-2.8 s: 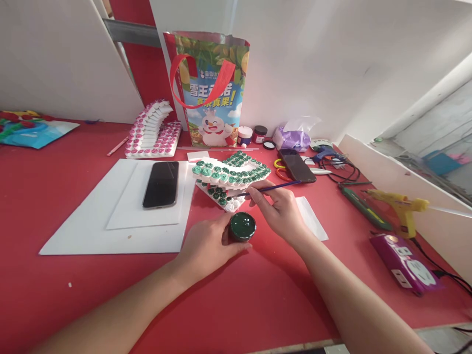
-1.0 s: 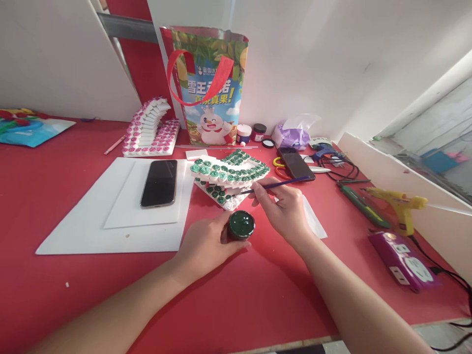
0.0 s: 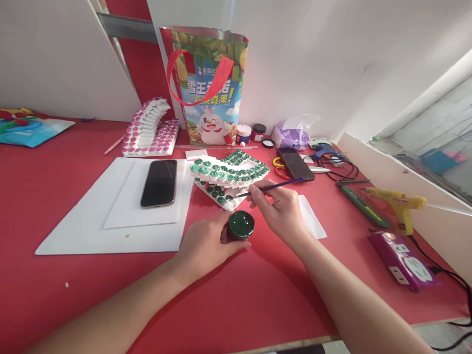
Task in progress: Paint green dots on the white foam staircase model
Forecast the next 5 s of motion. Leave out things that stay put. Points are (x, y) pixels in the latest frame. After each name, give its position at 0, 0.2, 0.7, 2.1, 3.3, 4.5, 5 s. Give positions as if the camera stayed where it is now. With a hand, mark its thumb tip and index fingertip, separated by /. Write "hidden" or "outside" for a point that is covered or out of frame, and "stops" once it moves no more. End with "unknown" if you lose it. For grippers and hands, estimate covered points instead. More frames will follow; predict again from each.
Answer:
blue paintbrush: (265, 188) (267, 187) (266, 187) (265, 189) (265, 189) (290, 184) (285, 186)
right hand: (253, 185)/(250, 198) (254, 184)/(251, 197) (253, 185)/(249, 197) (251, 188)/(247, 199) (253, 190)/(251, 199) (275, 186)/(273, 197) (269, 190)/(268, 201)

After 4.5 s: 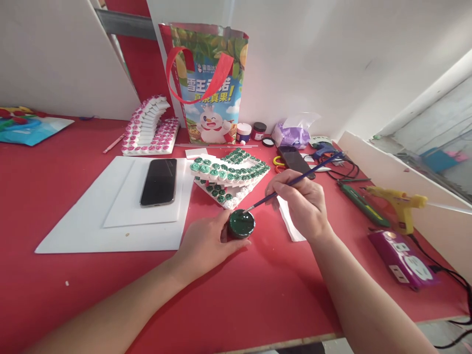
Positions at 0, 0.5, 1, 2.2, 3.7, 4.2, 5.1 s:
blue paintbrush: (291, 183) (286, 185) (274, 184) (271, 185) (261, 188) stops
right hand: (276, 184)/(273, 196) (270, 188)/(268, 200) (263, 182)/(260, 195) (257, 185)/(255, 196) (247, 187)/(244, 196) (244, 188)/(243, 196) (248, 185)/(246, 194)

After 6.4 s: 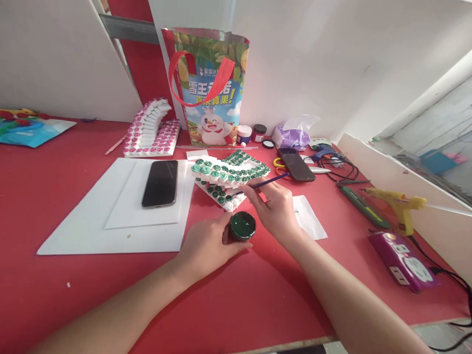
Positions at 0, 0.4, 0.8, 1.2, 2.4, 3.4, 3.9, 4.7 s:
blue paintbrush: (258, 186) (271, 181) (261, 191) (261, 191) (297, 181) (286, 180) (268, 185) (268, 186)
right hand: (244, 186)/(244, 191) (259, 180)/(256, 189) (250, 189)/(244, 194) (249, 190)/(244, 196) (293, 172)/(291, 184) (281, 174)/(278, 184) (257, 181)/(254, 195) (257, 184)/(256, 198)

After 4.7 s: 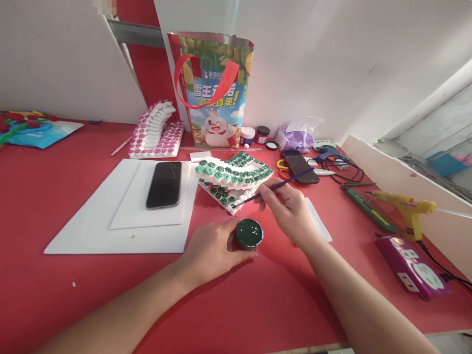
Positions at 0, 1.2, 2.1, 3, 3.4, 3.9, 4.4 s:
blue paintbrush: (272, 188) (266, 196) (271, 192) (289, 189) (288, 183) (273, 187) (273, 189)
right hand: (261, 186)/(260, 200) (251, 197)/(249, 208) (259, 192)/(259, 208) (275, 191)/(275, 205) (282, 178)/(277, 188) (260, 185)/(259, 198) (260, 186)/(259, 200)

